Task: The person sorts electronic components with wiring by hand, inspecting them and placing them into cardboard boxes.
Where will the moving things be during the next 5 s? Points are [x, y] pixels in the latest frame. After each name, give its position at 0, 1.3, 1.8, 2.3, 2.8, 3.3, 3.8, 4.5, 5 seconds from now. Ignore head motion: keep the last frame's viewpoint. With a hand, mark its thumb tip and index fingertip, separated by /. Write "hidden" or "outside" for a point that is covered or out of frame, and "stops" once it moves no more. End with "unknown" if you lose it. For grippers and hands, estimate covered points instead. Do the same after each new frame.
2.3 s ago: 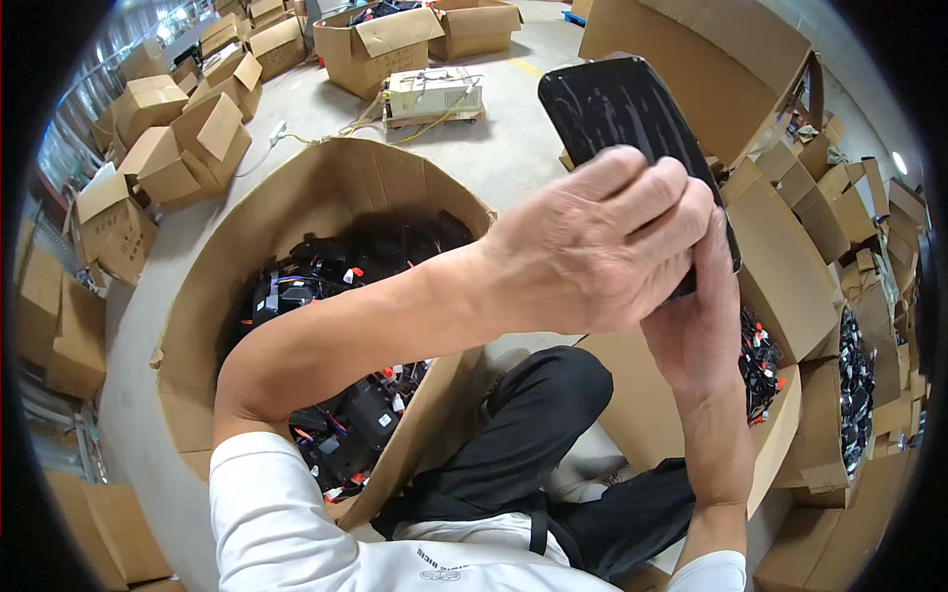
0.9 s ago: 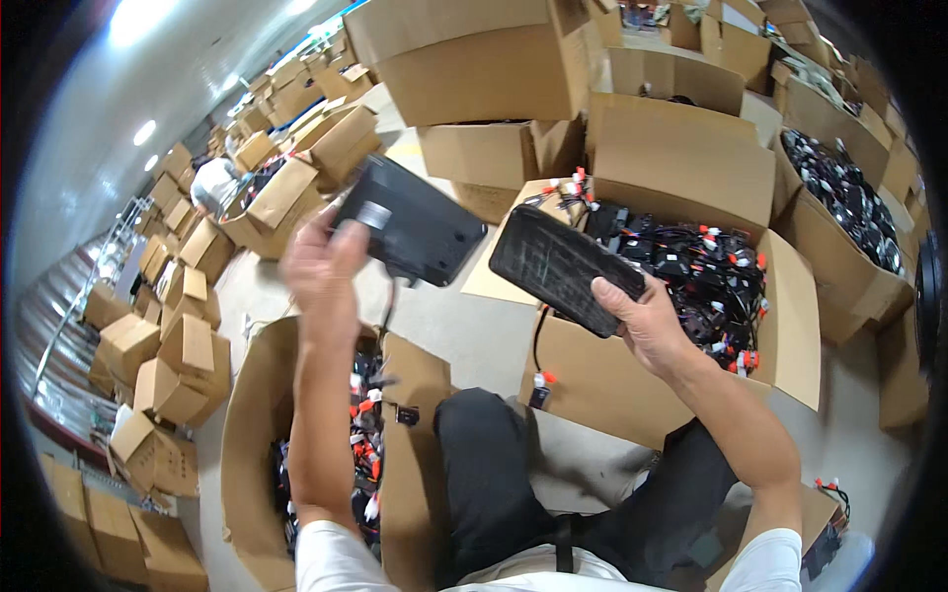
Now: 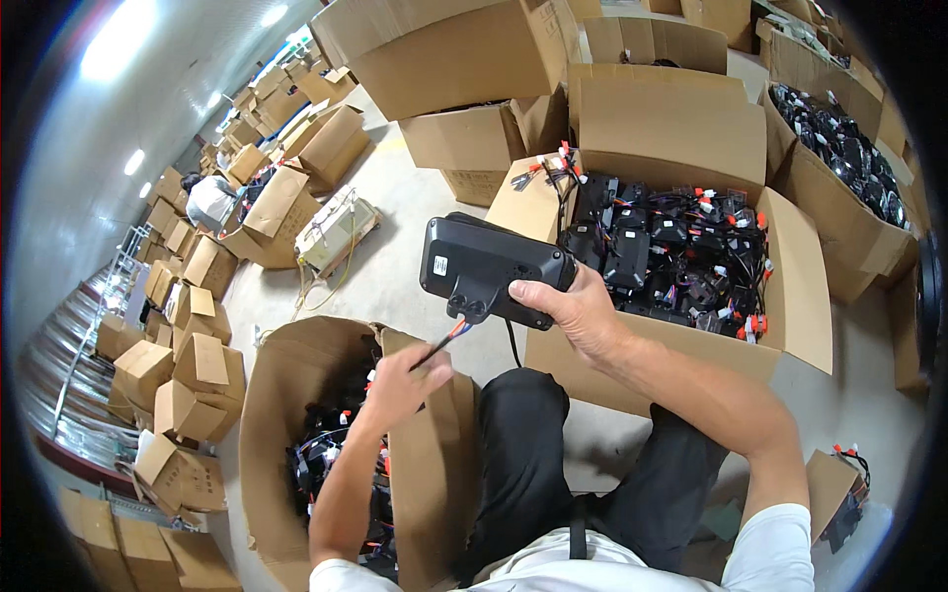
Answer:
black display unit with cable: [511, 234] [456, 249] [406, 237] [423, 230] [437, 225] [403, 284] hidden hidden hidden
black display unit with cable: [492, 272] [459, 300] [416, 289] [479, 219] [454, 280] [421, 332] [539, 194] [591, 154] [601, 173]
black display unit with cable: hidden hidden hidden hidden [332, 377] [303, 369] [222, 374] [215, 426] [275, 438]
left hand: [439, 369]/[434, 350] [326, 392]/[330, 384] [311, 429]/[308, 416] [383, 430]/[401, 435] [342, 428]/[341, 410] [291, 422]/[272, 380] [236, 415]/[204, 391] [225, 440]/[218, 435] [271, 451]/[268, 442]
right hand: [515, 292]/[514, 267] [495, 330]/[490, 278] [445, 323]/[441, 279] [526, 242]/[515, 217] [492, 307]/[486, 275] [452, 355]/[446, 323] [557, 206]/[562, 196] [612, 171]/[617, 161] [614, 182]/[624, 173]

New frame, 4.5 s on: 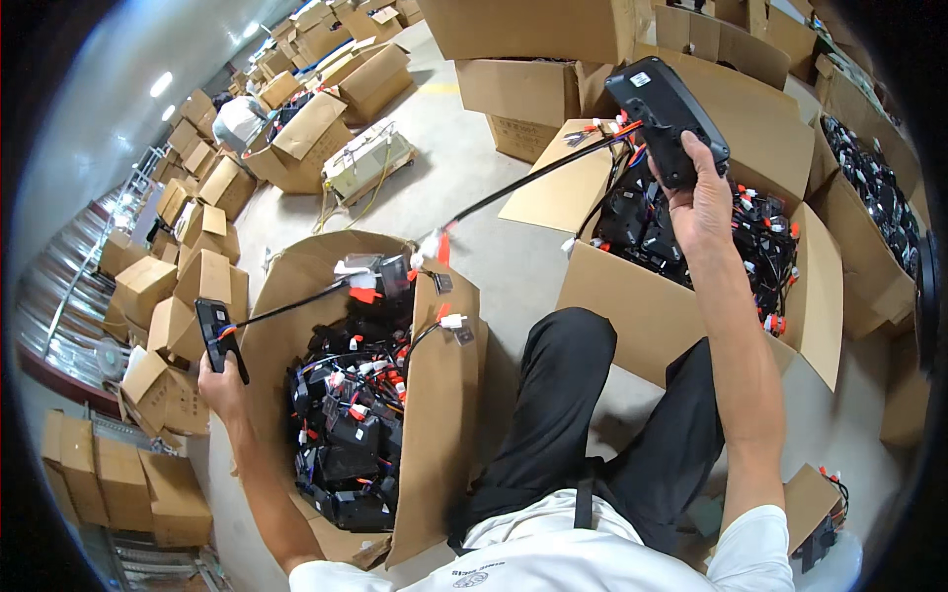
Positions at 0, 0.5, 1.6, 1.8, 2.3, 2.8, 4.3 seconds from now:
black display unit with cable: [667, 118] [670, 140] [663, 174] [660, 195] [635, 163] [638, 186] [707, 259]
black display unit with cable: [219, 337] [282, 356] hidden hidden hidden hidden hidden
left hand: [228, 353]/[221, 347] [276, 368]/[274, 359] [651, 165]/[610, 114] [632, 164]/[613, 142] [639, 197]/[641, 190] [599, 185]/[628, 189] [654, 258]/[666, 248]
right hand: [686, 138]/[687, 132] [683, 150]/[689, 146] [707, 185]/[686, 176] [684, 212]/[682, 195] [640, 235]/[644, 183] [703, 188]/[722, 168] [711, 265]/[701, 276]

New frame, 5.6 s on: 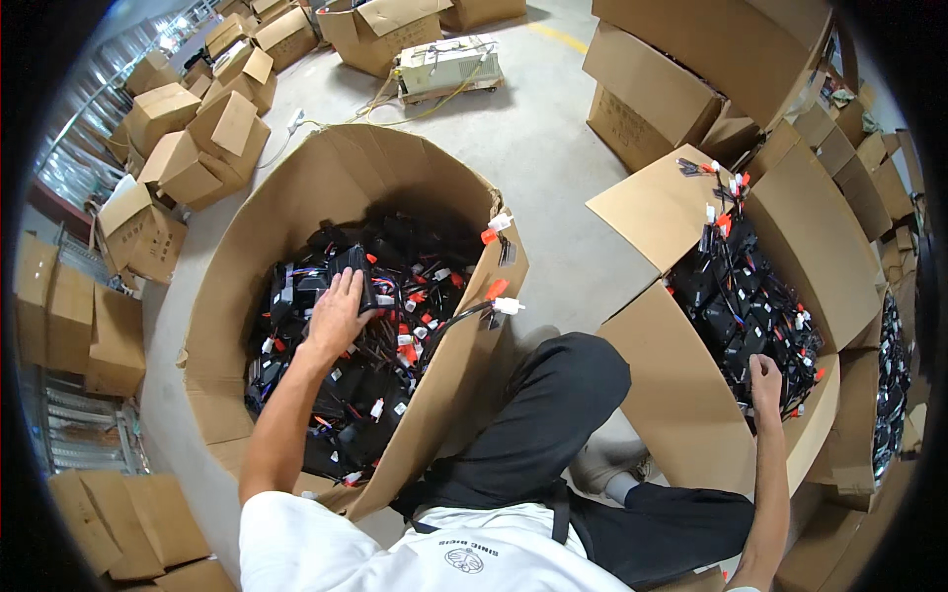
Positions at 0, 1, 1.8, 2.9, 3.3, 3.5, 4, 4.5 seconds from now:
black display unit with cable: [350, 278] [789, 272] [758, 330] [797, 362] [718, 280] [730, 283] hidden hidden
black display unit with cable: hidden hidden [206, 219] [751, 353] [731, 318] [750, 320] [774, 347] [752, 342]
left hand: [370, 315]/[357, 271] [338, 357]/[324, 316] [190, 218]/[220, 209] [757, 370]/[751, 339] [738, 326]/[736, 320] [746, 333]/[740, 324] [763, 328]/[759, 322] [747, 300]/[739, 306]
right hand: [754, 356]/[754, 356] [814, 274]/[790, 252] [782, 333]/[766, 317] [752, 388]/[769, 358] [718, 397]/[750, 345] [714, 379]/[767, 336] [803, 359]/[831, 341] [802, 350]/[797, 330]

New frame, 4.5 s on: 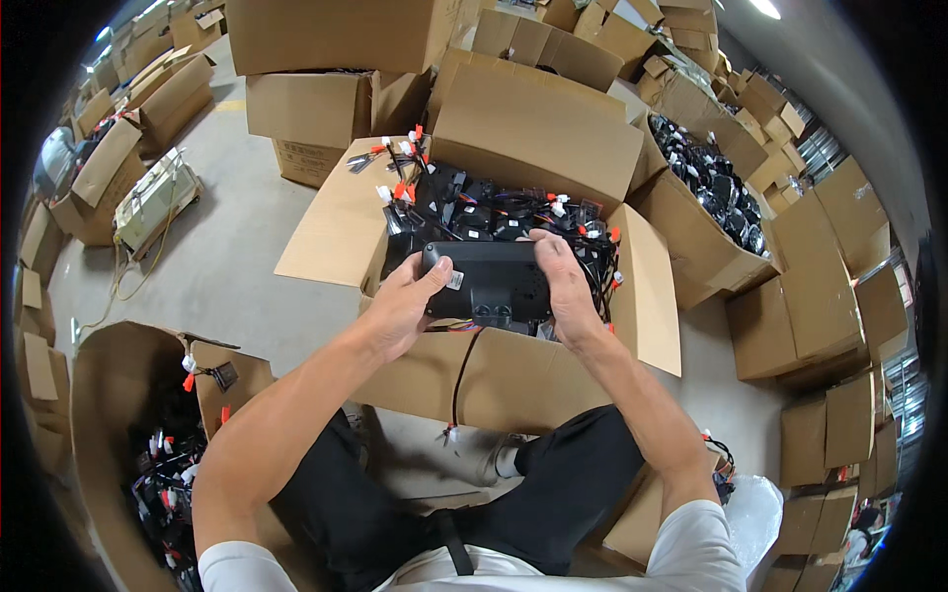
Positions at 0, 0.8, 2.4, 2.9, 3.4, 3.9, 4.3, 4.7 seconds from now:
black display unit with cable: [486, 281] [574, 265] hidden hidden hidden hidden hidden hidden
black display unit with cable: hidden hidden hidden hidden [99, 350] [456, 181] [519, 195] [479, 210]
black display unit with cable: hidden hidden hidden hidden [55, 248] [393, 57] [459, 250] [445, 271]
left hand: [444, 253]/[451, 259] [388, 182]/[437, 186] [159, 388]/[152, 392] [173, 398]/[168, 400] unknown
right hand: [545, 247]/[534, 231] [602, 263]/[595, 265] [571, 288]/[587, 299] [572, 301]/[581, 304] [464, 284]/[454, 250] [525, 209]/[501, 180] [504, 261]/[527, 211] [461, 279]/[481, 236]

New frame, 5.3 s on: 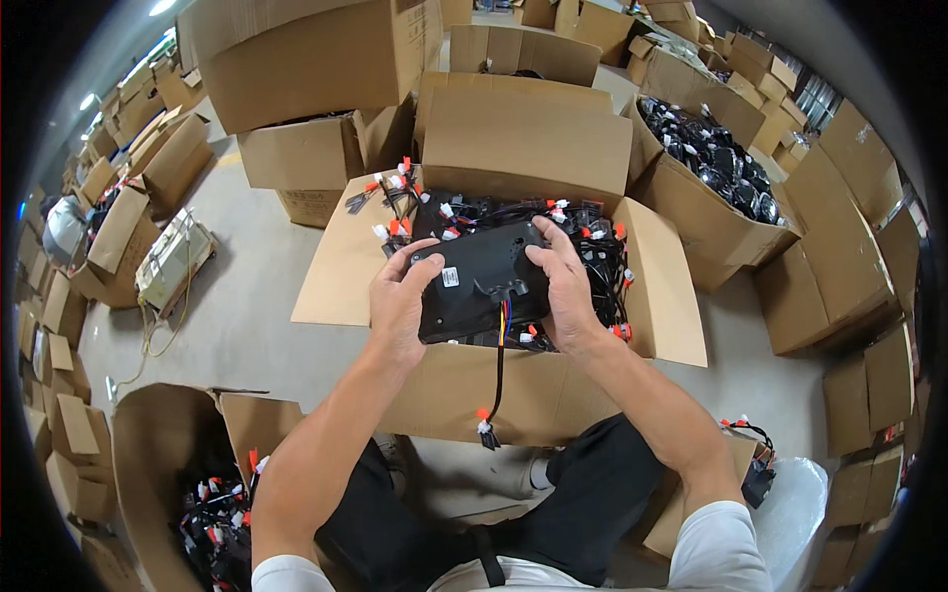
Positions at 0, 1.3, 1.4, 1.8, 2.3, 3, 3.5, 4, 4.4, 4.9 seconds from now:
black display unit with cable: [478, 278] [460, 282] [480, 303] [498, 322] [528, 356] [540, 311] [621, 283] [613, 286] [618, 291] [607, 282]
left hand: [439, 255]/[438, 243] [466, 305]/[460, 280] [482, 324]/[472, 291] [465, 260]/[475, 272] [478, 287]/[546, 332] [546, 408]/[550, 383] [473, 319]/[478, 312] [508, 323]/[520, 299] [482, 345]/[491, 316] [472, 359]/[479, 328]
right hand: [533, 245]/[524, 229] [525, 285]/[543, 250] [529, 262]/[541, 240] [533, 289]/[521, 286] [570, 323]/[544, 308] [605, 296]/[574, 274] [657, 275]/[642, 275] [618, 296]/[616, 303] [637, 304]/[623, 316] [609, 318]/[633, 291]

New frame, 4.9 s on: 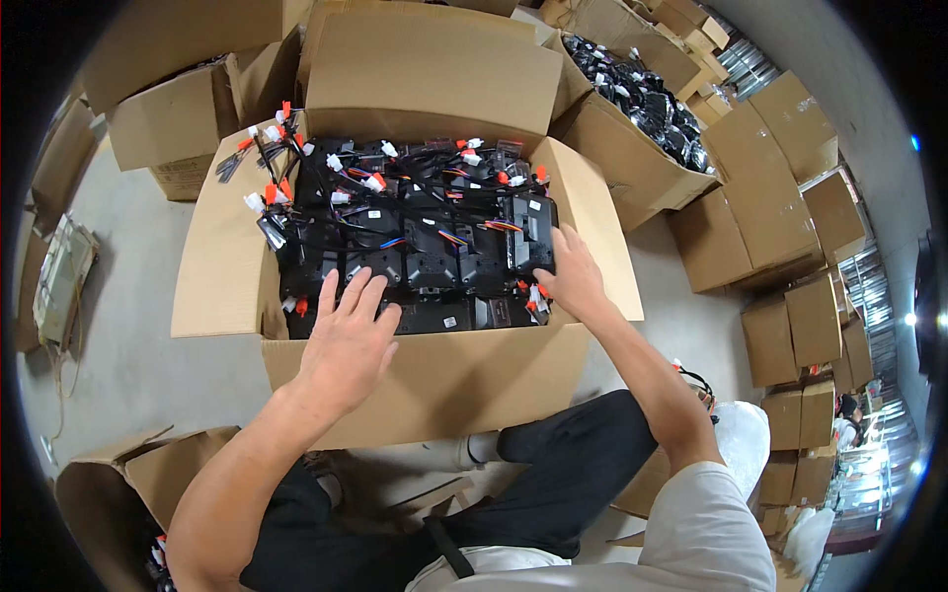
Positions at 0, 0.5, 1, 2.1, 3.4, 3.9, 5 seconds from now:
black display unit with cable: hidden hidden hidden hidden hidden outside [104, 428]
right hand: [538, 275]/[563, 243] [540, 241]/[539, 210] [554, 262]/[557, 253] [555, 268]/[550, 228] [453, 221]/[437, 190] outside/[193, 586] [243, 514]/[188, 426]

